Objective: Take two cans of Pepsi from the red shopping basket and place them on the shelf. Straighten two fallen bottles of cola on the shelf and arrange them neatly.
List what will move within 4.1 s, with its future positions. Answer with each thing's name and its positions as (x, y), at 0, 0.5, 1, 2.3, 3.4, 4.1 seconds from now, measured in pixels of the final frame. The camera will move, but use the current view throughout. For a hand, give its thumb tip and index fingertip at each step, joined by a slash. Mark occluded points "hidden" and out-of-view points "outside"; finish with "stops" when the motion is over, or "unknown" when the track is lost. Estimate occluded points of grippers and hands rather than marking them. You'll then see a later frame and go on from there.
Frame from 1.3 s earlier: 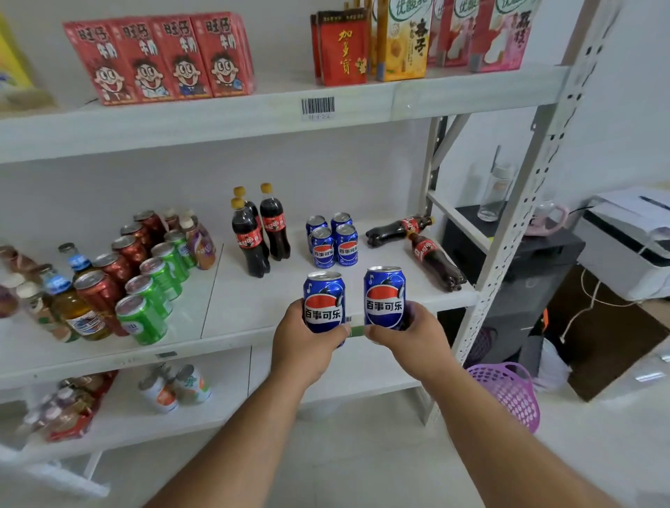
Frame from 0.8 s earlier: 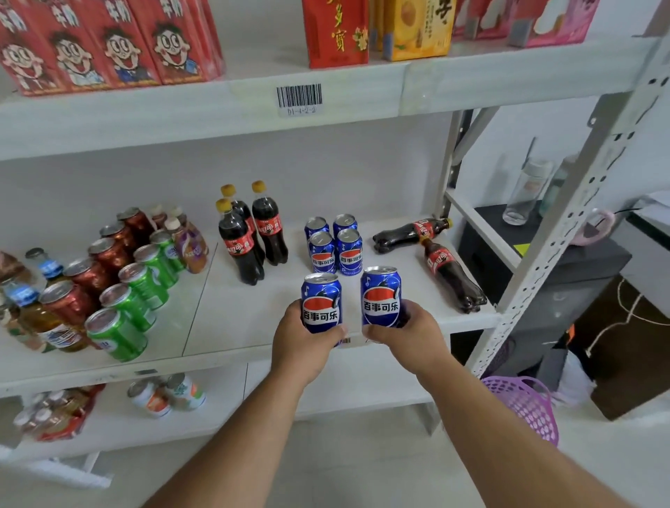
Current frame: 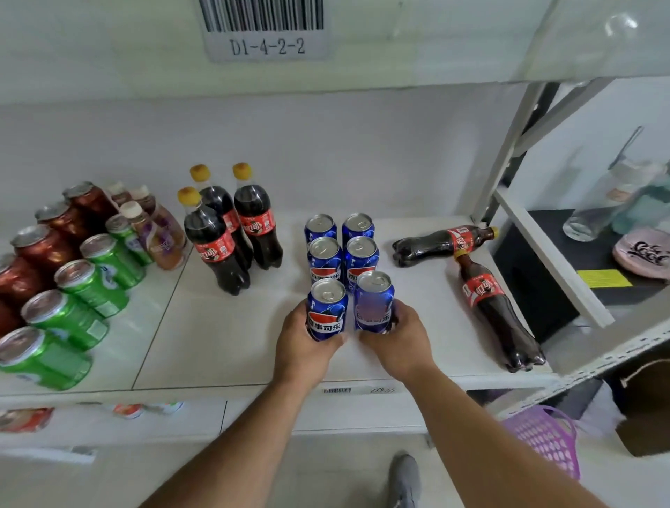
blue Pepsi can: (327, 309) (328, 309) (326, 299) (323, 288) stops
yellow-capped Coca-Cola bottle: (443, 244) (443, 244) (443, 244) (443, 244) (448, 240) (402, 219)
yellow-capped Coca-Cola bottle: (496, 311) (496, 311) (496, 311) (496, 311) (486, 310) (482, 301)
left hand: (351, 334)/(328, 299) (356, 336)/(328, 298) (337, 326)/(318, 293) (329, 329)/(322, 309) (449, 259)/(432, 233) (425, 239)/(394, 210)
right hand: (358, 332)/(368, 313) (354, 331)/(369, 299) (357, 317)/(372, 298) (407, 319)/(435, 295) (476, 307)/(491, 302) (453, 291)/(474, 284)

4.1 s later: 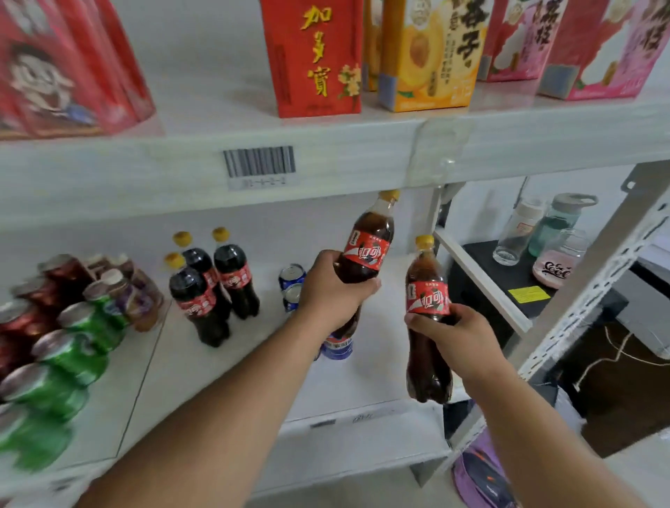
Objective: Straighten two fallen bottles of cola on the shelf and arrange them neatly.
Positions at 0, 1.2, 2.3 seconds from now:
yellow-capped Coca-Cola bottle: (358, 264) (173, 354) (212, 332)
yellow-capped Coca-Cola bottle: (428, 323) (234, 319) (241, 301)
left hand: (377, 278)/(352, 257) (199, 374)/(170, 352) (225, 365)/(207, 349)
right hand: (404, 317)/(421, 310) (221, 343)/(235, 317) (236, 332)/(248, 315)

